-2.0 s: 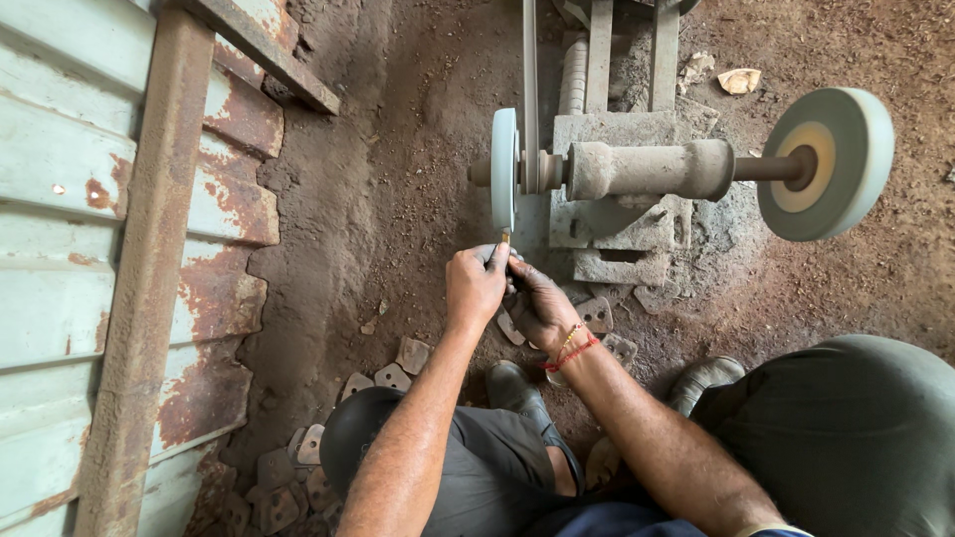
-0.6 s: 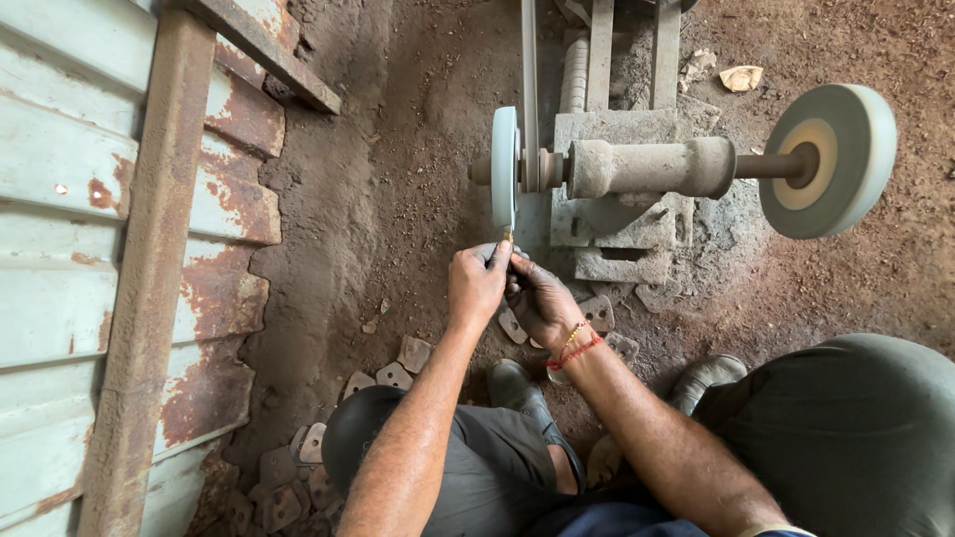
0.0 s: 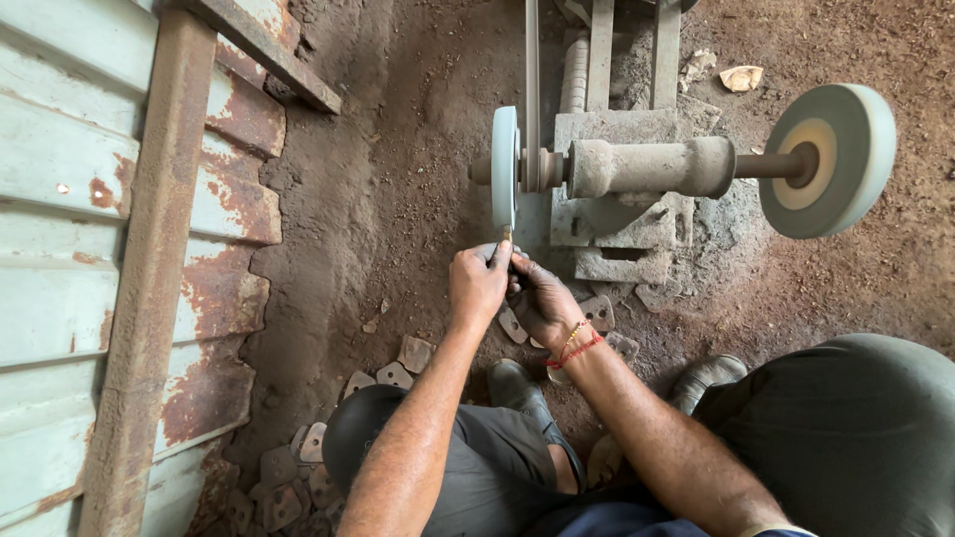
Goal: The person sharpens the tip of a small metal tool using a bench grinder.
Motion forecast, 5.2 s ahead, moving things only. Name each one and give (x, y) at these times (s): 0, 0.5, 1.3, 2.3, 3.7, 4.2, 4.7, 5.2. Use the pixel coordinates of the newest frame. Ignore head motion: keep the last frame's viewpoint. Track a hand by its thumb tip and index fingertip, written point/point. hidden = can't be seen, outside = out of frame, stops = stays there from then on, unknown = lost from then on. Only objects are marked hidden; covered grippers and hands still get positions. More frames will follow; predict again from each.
left hand: (508, 240)/(517, 253) (509, 240)/(518, 254) (509, 240)/(517, 253) (507, 259)/(502, 259) (495, 255)/(507, 239) (495, 250)/(496, 248) (498, 250)/(500, 249) (496, 255)/(504, 244)
right hand: (518, 256)/(511, 254) (518, 256)/(511, 255) (518, 256)/(510, 254) (509, 273)/(506, 261) (490, 271)/(497, 260) stops

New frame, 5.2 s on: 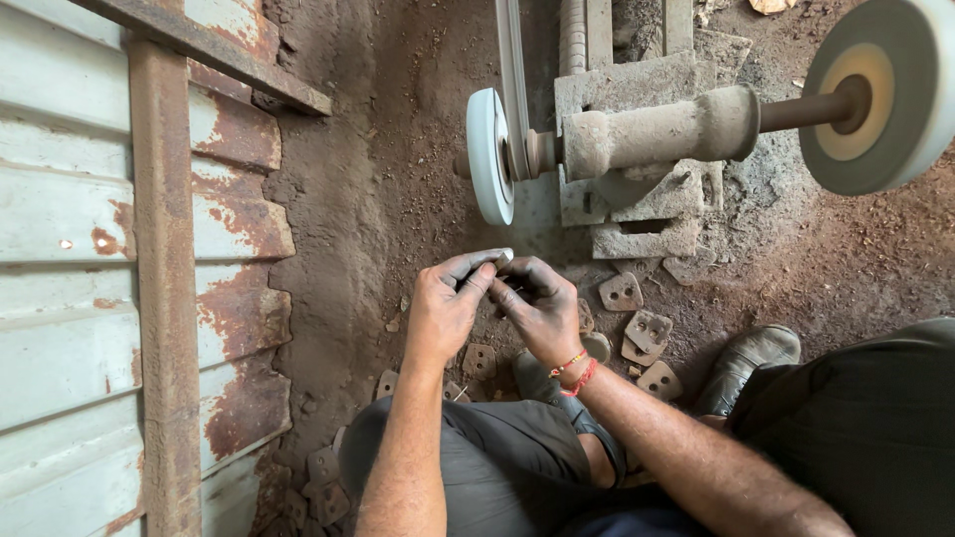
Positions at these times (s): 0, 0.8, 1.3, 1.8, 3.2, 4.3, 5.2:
small metal tool bit: (503, 260) (501, 258) (503, 247) stops
right hand: (494, 282)/(499, 273) (499, 282)/(494, 277) (507, 264)/(504, 259) (513, 252)/(527, 262) (509, 259)/(511, 274) (509, 257)/(507, 272) (517, 256)/(514, 273)

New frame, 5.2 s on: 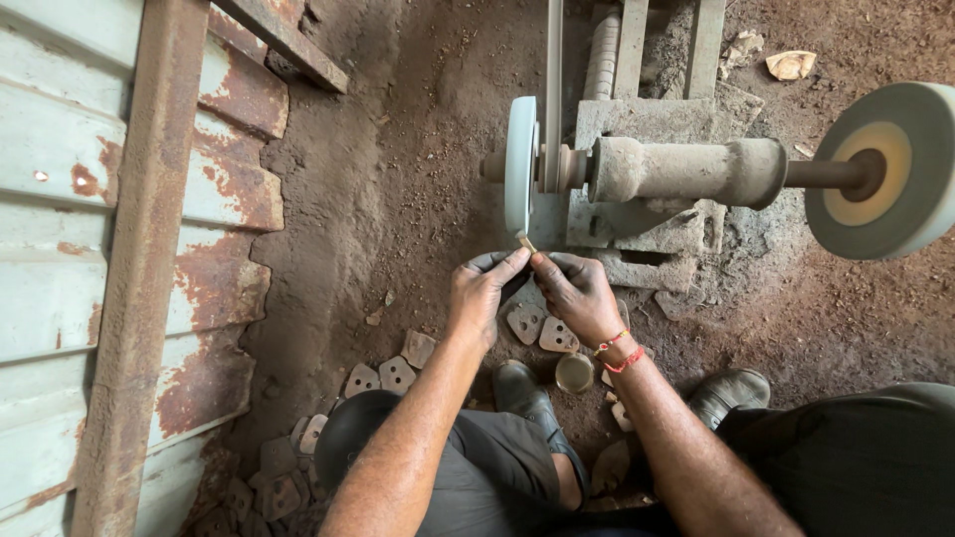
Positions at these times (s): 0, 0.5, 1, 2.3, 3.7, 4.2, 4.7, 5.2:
small metal tool bit: (527, 246) (529, 246) (519, 257) (516, 268) stops
left hand: (521, 256)/(520, 257) (522, 258)/(521, 258) (522, 267)/(513, 261) (516, 276)/(510, 268) (518, 276)/(515, 270) (518, 281)/(509, 279) (530, 320)/(509, 317) (537, 336)/(519, 330)
right hand: (536, 260)/(527, 276) (537, 261)/(528, 276) (515, 279)/(512, 274) (506, 288)/(505, 289) (501, 289)/(504, 285) (514, 278)/(514, 273) (557, 351)/(561, 352) (556, 359)/(560, 361)

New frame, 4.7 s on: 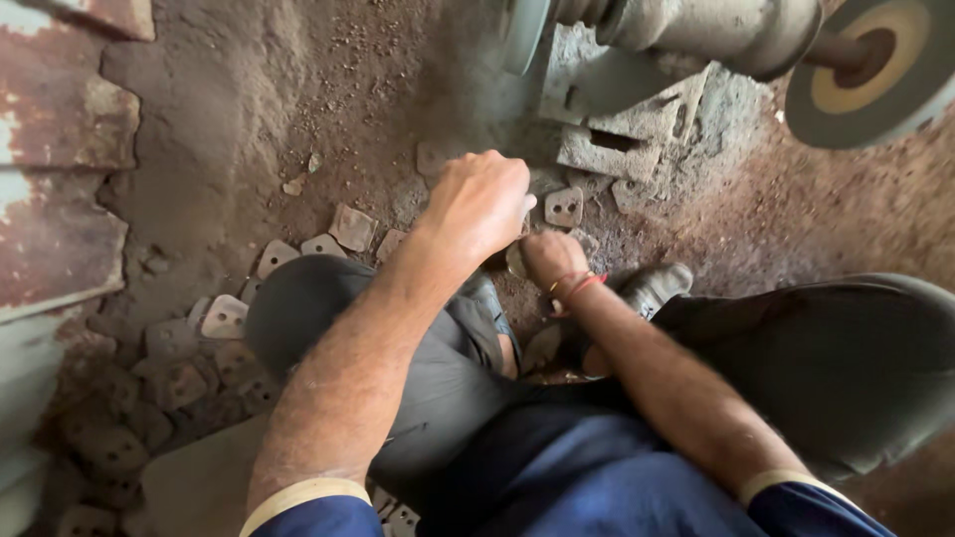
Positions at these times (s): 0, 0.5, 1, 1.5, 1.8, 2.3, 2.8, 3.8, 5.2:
small metal tool bit: (524, 151) (522, 151) (521, 151) (529, 128) (526, 129) (533, 126) (536, 122) stops
left hand: (530, 202)/(506, 198) (530, 227)/(510, 218) (533, 159)/(521, 178) (532, 139)/(537, 149) (528, 128)/(539, 139) (531, 121)/(539, 126) (527, 122)/(529, 124) stops
right hand: (532, 257)/(536, 259) (531, 264)/(534, 267) (544, 173)/(532, 173) (538, 163)/(530, 154) (534, 158)/(530, 148) (536, 154)/(537, 141) (542, 144)/(543, 134) stops

